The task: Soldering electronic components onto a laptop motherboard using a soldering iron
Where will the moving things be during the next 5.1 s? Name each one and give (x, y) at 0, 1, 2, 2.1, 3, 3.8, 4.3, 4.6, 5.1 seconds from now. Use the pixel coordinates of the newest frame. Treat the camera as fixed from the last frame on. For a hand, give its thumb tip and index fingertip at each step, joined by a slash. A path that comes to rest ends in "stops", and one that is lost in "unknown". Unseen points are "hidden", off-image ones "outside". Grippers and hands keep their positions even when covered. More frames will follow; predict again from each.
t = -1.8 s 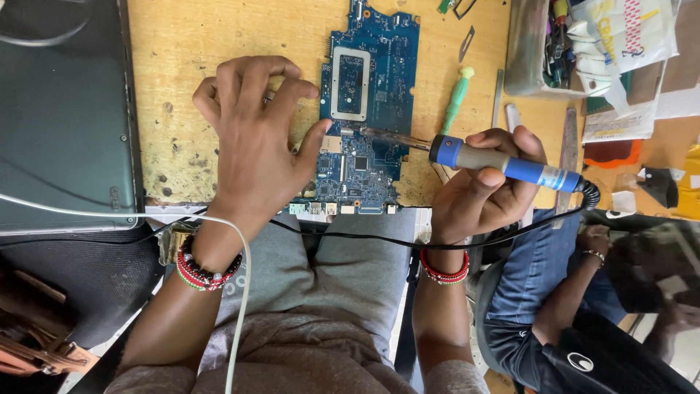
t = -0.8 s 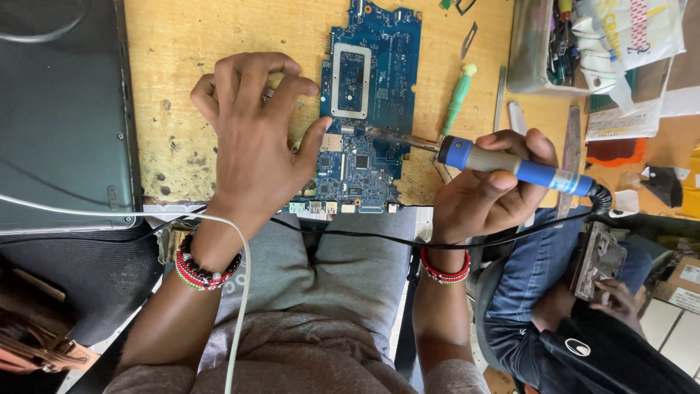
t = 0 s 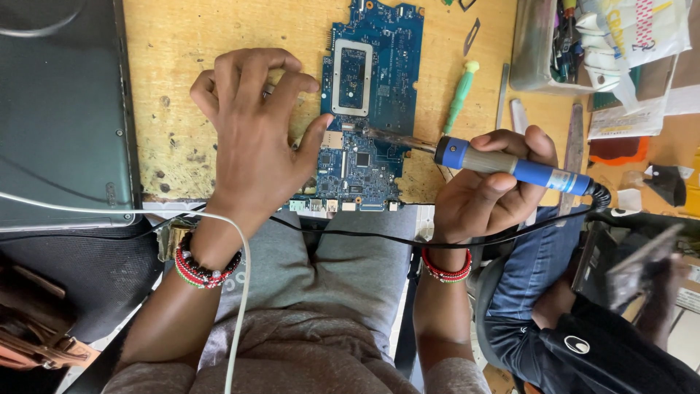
blue and grey soldering iron: (489, 162) (489, 158) (526, 142) (503, 142) (486, 154) (514, 158) (507, 154) (513, 157) (487, 162)
left hand: (331, 112)/(315, 91) (330, 111)/(315, 91) (328, 110)/(315, 88) (328, 113)/(314, 89) (330, 112)/(314, 79) (328, 110)/(312, 78) (304, 103)/(320, 82) (304, 106)/(313, 52) (305, 107)/(312, 68)
right hand: (508, 184)/(529, 139) (508, 180)/(528, 135) (543, 170)/(554, 151) (518, 161)/(528, 143) (497, 172)/(521, 141) (524, 181)/(549, 154) (517, 176)/(543, 152) (526, 181)/(546, 154) (507, 185)/(532, 144)

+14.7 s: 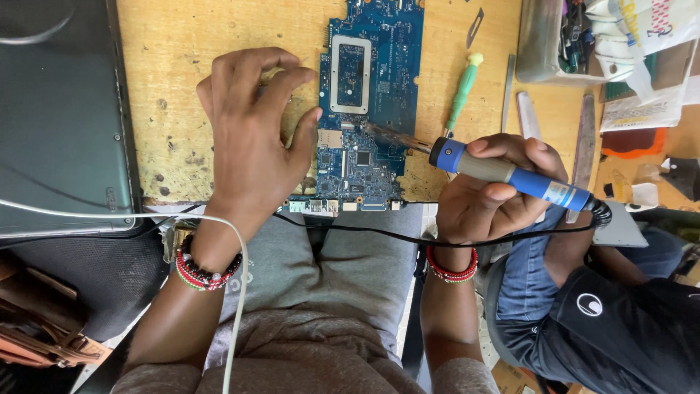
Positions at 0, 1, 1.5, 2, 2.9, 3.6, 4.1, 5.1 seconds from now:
blue and grey soldering iron: (486, 167) (487, 165) (483, 174) (478, 182) (481, 176) (486, 175) stops
right hand: (507, 193)/(530, 152) (511, 189)/(533, 152) (507, 200)/(528, 163) (500, 206)/(516, 179) (504, 204)/(523, 167) (509, 200)/(530, 164) stops

